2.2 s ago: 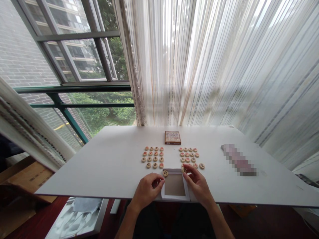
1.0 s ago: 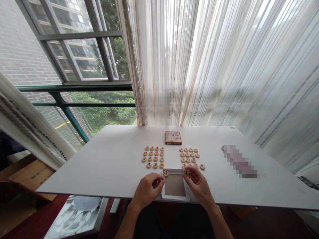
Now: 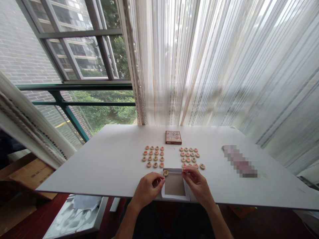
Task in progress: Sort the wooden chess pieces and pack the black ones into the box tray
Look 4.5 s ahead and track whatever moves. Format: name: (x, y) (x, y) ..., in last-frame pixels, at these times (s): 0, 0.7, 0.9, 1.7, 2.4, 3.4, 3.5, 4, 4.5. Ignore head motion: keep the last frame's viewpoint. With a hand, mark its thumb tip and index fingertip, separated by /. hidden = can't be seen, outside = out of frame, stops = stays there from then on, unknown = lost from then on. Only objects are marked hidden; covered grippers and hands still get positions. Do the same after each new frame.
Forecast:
round wooden chess piece with black character: (185, 171) (181, 172) (174, 175) (171, 174) stops
right hand: (185, 175)/(184, 171) (180, 176)/(180, 170) (174, 178)/(173, 173) (173, 175)/(172, 177) (174, 176)/(172, 177) (172, 179)/(166, 177) (172, 179)/(166, 178) (170, 181)/(163, 177) (171, 182)/(166, 183)

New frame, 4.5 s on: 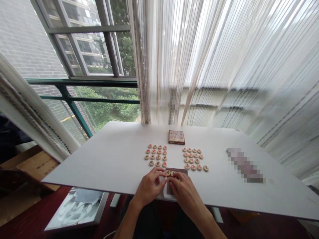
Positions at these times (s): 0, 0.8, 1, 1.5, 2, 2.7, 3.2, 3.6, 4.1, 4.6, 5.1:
right hand: (173, 183)/(168, 182) (171, 182)/(164, 178) (171, 182)/(164, 178) (169, 182)/(164, 179) (171, 182)/(167, 182) (173, 180)/(169, 177) (188, 175)/(184, 172) (191, 180)/(188, 178) (192, 179)/(189, 178) (204, 167)/(197, 161) (210, 168)/(197, 161)

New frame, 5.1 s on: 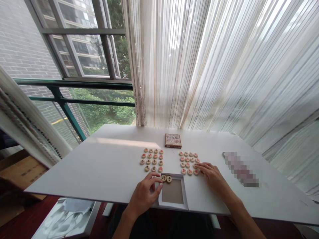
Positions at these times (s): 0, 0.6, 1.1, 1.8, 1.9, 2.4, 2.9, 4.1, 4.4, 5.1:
round wooden chess piece with black character: (199, 166) (209, 171) (199, 186) (191, 184) (190, 181) (184, 176) (183, 177) (174, 178) stops
left hand: (161, 185)/(162, 184) (161, 185)/(162, 184) (161, 185)/(163, 184) (161, 185)/(163, 184) (161, 185)/(163, 184) (161, 185)/(163, 185) (161, 185)/(163, 184) (173, 180)/(173, 174) stops
right hand: (206, 172)/(194, 166) (219, 178)/(208, 170) (208, 194)/(199, 186) (192, 185)/(188, 180) (191, 184)/(187, 176) (185, 180)/(181, 169) (183, 178)/(180, 173) (175, 182)/(172, 175) stops

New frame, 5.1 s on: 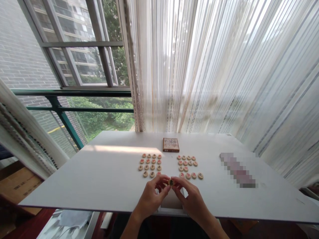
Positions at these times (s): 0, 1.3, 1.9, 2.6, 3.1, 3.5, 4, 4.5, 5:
round wooden chess piece with black character: (171, 182) (171, 181) (171, 182) (180, 180) (178, 182) stops
left hand: (171, 185)/(170, 180) (171, 185)/(172, 178) (171, 186)/(172, 178) (162, 188)/(164, 186) (162, 193)/(162, 193) stops
right hand: (174, 187)/(171, 179) (174, 186)/(170, 179) (174, 187)/(171, 180) (180, 185)/(178, 177) (176, 189)/(177, 180) stops

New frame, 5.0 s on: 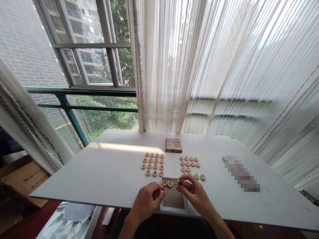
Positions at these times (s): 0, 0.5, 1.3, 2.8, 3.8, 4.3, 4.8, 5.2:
left hand: (164, 192)/(165, 193) (164, 191)/(165, 192) (166, 187)/(167, 185) (176, 187)/(178, 182) (173, 188)/(177, 181) (170, 185)/(174, 180) stops
right hand: (179, 186)/(180, 181) (180, 186)/(181, 181) (180, 185)/(179, 183) (182, 188)/(181, 190) (182, 187)/(181, 190) (178, 186)/(176, 187) (179, 185)/(178, 187) (179, 186)/(179, 188)

